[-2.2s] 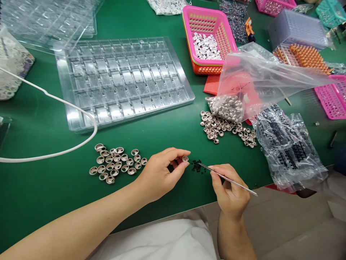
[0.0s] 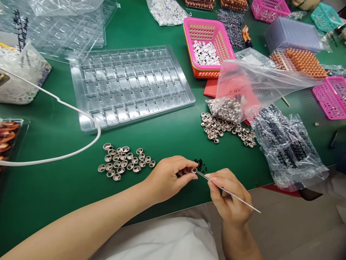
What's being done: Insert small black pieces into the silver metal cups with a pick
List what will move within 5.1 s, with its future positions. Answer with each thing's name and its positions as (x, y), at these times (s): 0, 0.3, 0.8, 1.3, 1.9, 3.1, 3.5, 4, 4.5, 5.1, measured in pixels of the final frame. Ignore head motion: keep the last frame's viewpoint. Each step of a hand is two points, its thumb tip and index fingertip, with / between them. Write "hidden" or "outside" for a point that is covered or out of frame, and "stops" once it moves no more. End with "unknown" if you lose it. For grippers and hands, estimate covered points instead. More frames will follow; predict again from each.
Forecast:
metal tweezers: (228, 192) (226, 196) (229, 196) (223, 201) (217, 206) (214, 214) (216, 214) (215, 212) (216, 215) (214, 211)
silver metal cup: (194, 170) (194, 170) (194, 170) (197, 175) (199, 187) (199, 191) (200, 189) (201, 189) (200, 190) (200, 188)
left hand: (196, 174)/(199, 168) (196, 174)/(198, 168) (195, 174)/(198, 167) (199, 182)/(200, 174) (206, 196)/(203, 186) (203, 191)/(207, 191) (203, 192)/(207, 190) (201, 191)/(206, 189) (201, 191)/(206, 192) (200, 189)/(206, 188)

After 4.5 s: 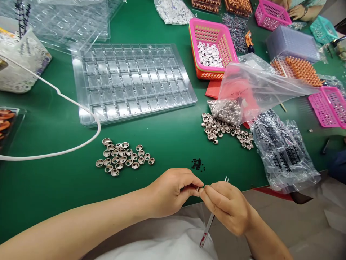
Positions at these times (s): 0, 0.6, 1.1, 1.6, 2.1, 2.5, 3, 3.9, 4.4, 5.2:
metal tweezers: (213, 214) (211, 210) (209, 208) (229, 206) (224, 208) (214, 209) (214, 215) (226, 198) (250, 194) (245, 193)
silver metal cup: (198, 189) (198, 186) (197, 186) (200, 184) (200, 185) (199, 189) (199, 191) (181, 169) hidden hidden
left hand: (199, 190)/(204, 190) (198, 188)/(203, 187) (197, 187)/(202, 188) (201, 190)/(203, 182) (200, 189)/(204, 185) (200, 191)/(205, 190) (199, 193)/(205, 193) (179, 172)/(183, 169) (177, 153)/(179, 146) (208, 144)/(210, 141)
right hand: (216, 207)/(198, 197) (214, 204)/(197, 194) (207, 196)/(197, 196) (212, 186)/(213, 185) (211, 191)/(208, 189) (210, 199)/(200, 193) (210, 202)/(198, 196) (214, 182)/(216, 181) (237, 174)/(244, 175) (233, 173)/(238, 174)

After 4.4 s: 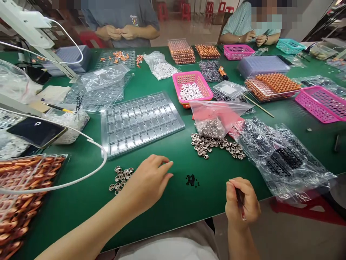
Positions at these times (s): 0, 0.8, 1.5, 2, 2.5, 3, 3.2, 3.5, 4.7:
metal tweezers: (240, 202) (236, 203) (242, 188) (223, 179) (220, 181) (218, 184) (222, 185) (215, 181) (214, 184)
left hand: (170, 171)/(172, 164) (200, 159)/(202, 157) (181, 179)/(187, 174) (180, 178)/(186, 172) (181, 180)/(188, 175) (180, 181)/(186, 179) (180, 180)/(187, 178) (178, 179)/(187, 173) (178, 178)/(187, 173)
right hand: (227, 184)/(230, 183) (223, 184)/(225, 183) (239, 185)/(226, 180) (225, 179)/(214, 175) (214, 180)/(214, 177) (210, 185)/(211, 179) (211, 185)/(212, 179) (206, 182)/(206, 178) (204, 185)/(201, 180)

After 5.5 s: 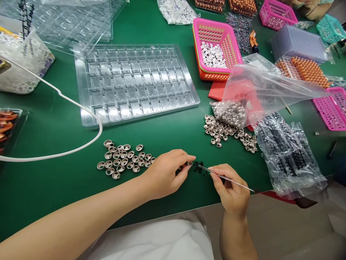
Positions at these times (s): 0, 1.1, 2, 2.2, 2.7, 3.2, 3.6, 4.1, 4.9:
metal tweezers: (227, 178) (227, 180) (228, 181) (235, 190) (226, 192) (224, 195) (222, 200) (220, 206) (218, 215)
silver metal cup: (190, 162) (190, 163) (191, 164) (193, 168) (193, 169) (193, 169) (193, 169) (197, 176) (198, 193)
left hand: (187, 165)/(197, 161) (188, 165)/(197, 161) (189, 167)/(197, 163) (192, 170)/(199, 165) (192, 172)/(199, 167) (192, 172)/(199, 166) (192, 171)/(199, 167) (196, 179)/(205, 175) (199, 194)/(208, 196)
right hand: (213, 175)/(213, 173) (214, 176)/(215, 174) (215, 177)/(216, 175) (217, 181)/(221, 182) (210, 184)/(212, 182) (209, 185)/(210, 183) (207, 187)/(208, 186) (223, 190)/(218, 185) (207, 202)/(199, 198)

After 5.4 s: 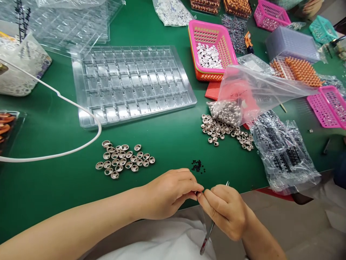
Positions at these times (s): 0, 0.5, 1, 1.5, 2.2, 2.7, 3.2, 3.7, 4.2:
metal tweezers: (214, 220) (215, 221) (214, 218) (214, 220) (213, 214) (211, 213) (231, 208) (231, 212) (215, 211)
silver metal cup: (197, 194) (197, 193) (197, 193) (198, 195) (196, 189) (196, 188) (199, 185) (199, 187) (198, 190)
left hand: (198, 194)/(207, 196) (197, 193)/(207, 194) (197, 193)/(207, 194) (196, 194)/(207, 195) (196, 189)/(206, 189) (196, 188)/(205, 191) (199, 188)/(205, 185) (199, 190)/(206, 186) (201, 194)/(208, 190)
right hand: (213, 211)/(195, 201) (215, 213)/(197, 199) (216, 214)/(198, 200) (215, 213)/(196, 201) (214, 207)/(197, 195) (210, 203)/(194, 194) (209, 188)/(212, 186) (211, 190)/(213, 191) (207, 197)/(199, 195)

